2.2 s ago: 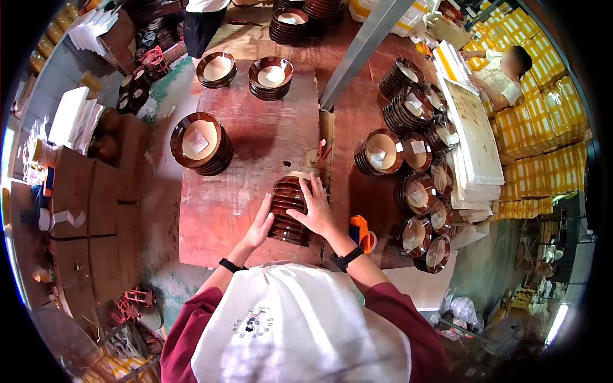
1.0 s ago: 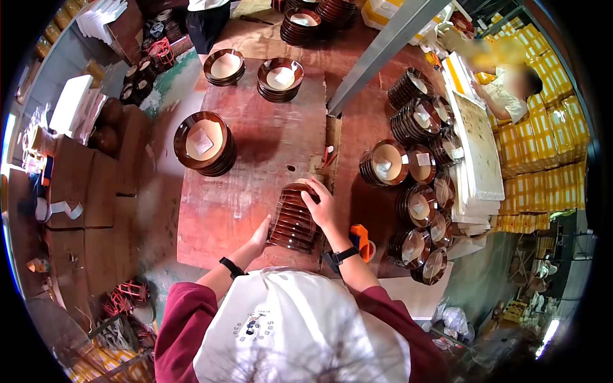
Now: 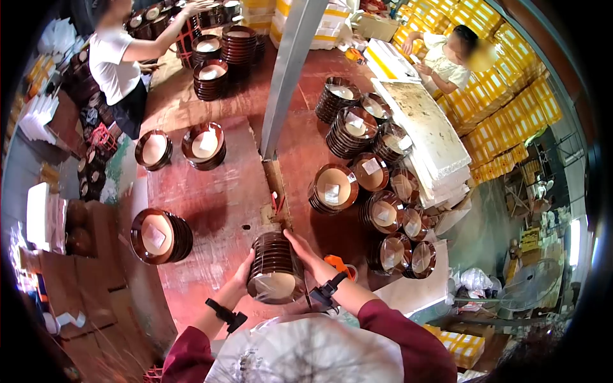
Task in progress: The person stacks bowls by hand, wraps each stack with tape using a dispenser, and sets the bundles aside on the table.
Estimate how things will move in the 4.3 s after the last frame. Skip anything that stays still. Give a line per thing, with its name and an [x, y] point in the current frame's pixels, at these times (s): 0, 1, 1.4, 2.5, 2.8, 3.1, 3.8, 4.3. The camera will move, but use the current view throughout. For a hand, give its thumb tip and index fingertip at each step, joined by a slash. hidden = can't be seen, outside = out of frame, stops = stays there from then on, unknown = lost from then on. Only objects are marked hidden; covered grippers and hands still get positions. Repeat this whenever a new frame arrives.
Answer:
stack of brown glazed bowls: [275, 268] [267, 255] [266, 255] [313, 128] [307, 133] [311, 129] [309, 121] [305, 106]
left hand: [252, 248]/[270, 256] [235, 254]/[249, 249] [234, 254]/[237, 241] [283, 129]/[294, 122] [280, 139]/[285, 133] [287, 139]/[290, 132] [296, 124]/[311, 121] [293, 108]/[308, 106]
right hand: [286, 231]/[281, 237] [289, 229]/[277, 223] [283, 235]/[276, 224] [332, 107]/[324, 103] [321, 112]/[315, 108] [318, 106]/[320, 103] [307, 103]/[307, 95] [303, 91]/[304, 82]

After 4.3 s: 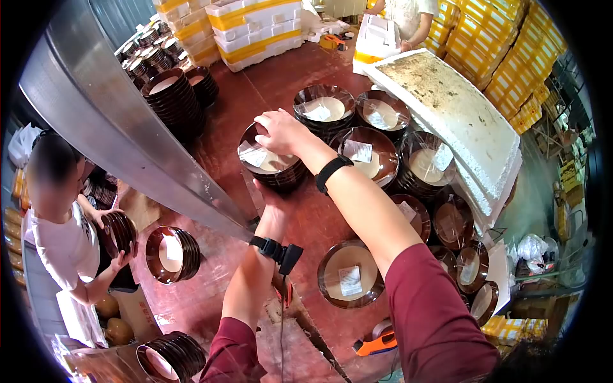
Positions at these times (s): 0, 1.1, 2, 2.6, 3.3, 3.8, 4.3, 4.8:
stack of brown glazed bowls: [273, 157] [266, 147] [272, 163] stops
stack of brown glazed bowls: [170, 358] [170, 358] [170, 358] [170, 358] [170, 358] [170, 358] [168, 355] outside
left hand: [253, 171]/[279, 154] [244, 165]/[270, 145] outside outside outside outside [153, 356]/[156, 344] outside/[201, 379]

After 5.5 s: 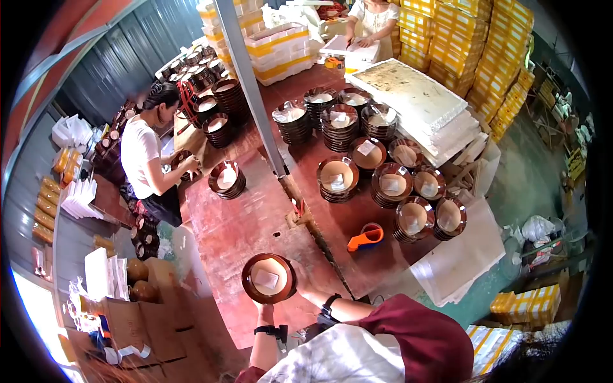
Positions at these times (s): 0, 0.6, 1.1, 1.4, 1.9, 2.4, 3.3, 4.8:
orange and blue tape dispenser: [366, 237] [364, 238] [358, 236] [315, 256] [284, 285] [284, 286] [329, 267] [257, 259]
left hand: [254, 287]/[260, 280] [242, 315]/[248, 313] [243, 325]/[248, 324] [228, 320]/[228, 313] [248, 325]/[243, 314] [246, 317]/[241, 315] [187, 289]/[189, 291] [261, 278]/[258, 281]
right hand: [292, 263]/[283, 261] [364, 244]/[372, 234] [360, 246]/[362, 238] [316, 272]/[307, 268] [285, 309]/[265, 303] [285, 314]/[272, 297] [307, 288]/[313, 283] [219, 276]/[240, 280]

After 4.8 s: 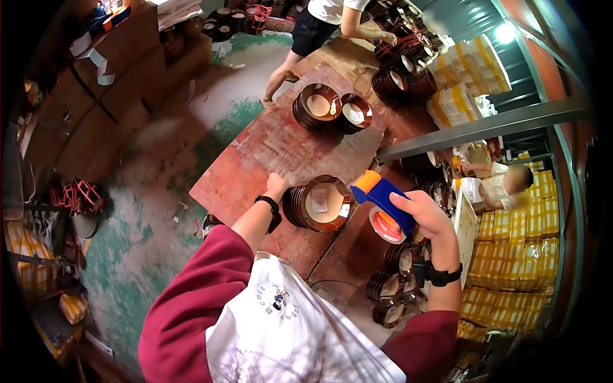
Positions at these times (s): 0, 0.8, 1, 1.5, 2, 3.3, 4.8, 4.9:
orange and blue tape dispenser: [384, 207] [388, 216] [388, 219] [377, 232] [368, 240] [383, 280] [382, 289] [383, 289]
left hand: [288, 182]/[279, 179] [286, 173]/[296, 185] [282, 175]/[285, 180] [349, 203]/[348, 178] [351, 208]/[349, 179] [346, 207]/[352, 182] stops
right hand: [393, 194]/[388, 211] [396, 206]/[390, 220] [397, 211]/[391, 226] [385, 231]/[374, 234] [374, 242]/[366, 246] [385, 282]/[386, 285] [386, 296]/[382, 292] [386, 297]/[384, 292]

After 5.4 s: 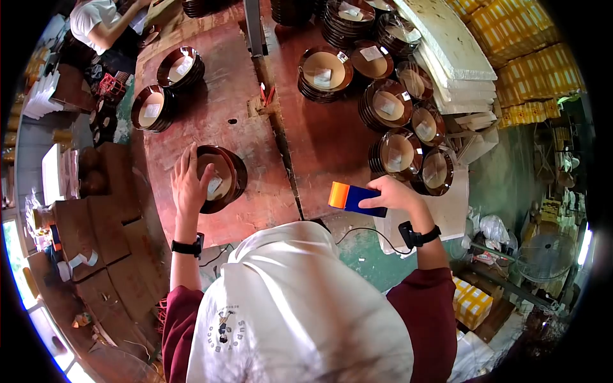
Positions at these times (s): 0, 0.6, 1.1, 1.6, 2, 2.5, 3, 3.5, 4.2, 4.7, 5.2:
orange and blue tape dispenser: [357, 199] [315, 191] [261, 181] [259, 179] [329, 198] [335, 210] [346, 211] [329, 206] [328, 207] [290, 195] [221, 214]
right hand: [363, 207]/[371, 199] [310, 195]/[328, 191] [254, 182]/[269, 177] [250, 175]/[265, 172] [328, 194]/[337, 202] [336, 204]/[341, 217] [348, 204]/[346, 219] [331, 203]/[333, 215] [329, 201]/[330, 210] [290, 192]/[296, 201] [222, 223]/[242, 209]

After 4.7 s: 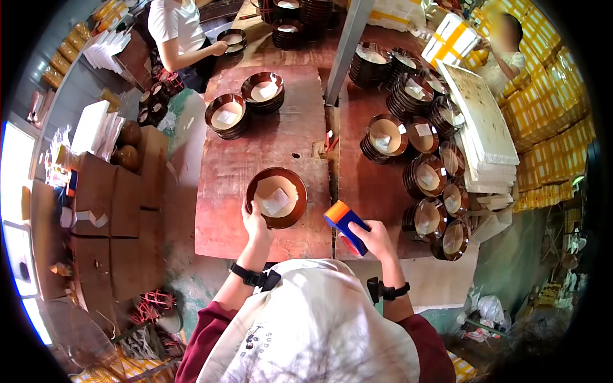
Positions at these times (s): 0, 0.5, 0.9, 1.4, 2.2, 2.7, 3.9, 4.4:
orange and blue tape dispenser: [348, 228] [305, 223] [274, 218] [319, 185] [292, 183] [301, 190] [356, 216] [348, 215]
left hand: [250, 200]/[247, 195] [245, 214]/[261, 211] [242, 210]/[247, 215] [202, 160]/[202, 164] [262, 196]/[262, 200] [259, 194]/[254, 196] [285, 220]/[272, 176] [295, 224]/[307, 187]
right hand: [351, 225]/[350, 235] [311, 229]/[321, 225] [276, 223]/[291, 219] [314, 180]/[331, 189] [281, 164]/[305, 177] [293, 176]/[316, 187] [356, 209]/[362, 218] [350, 210]/[351, 215]

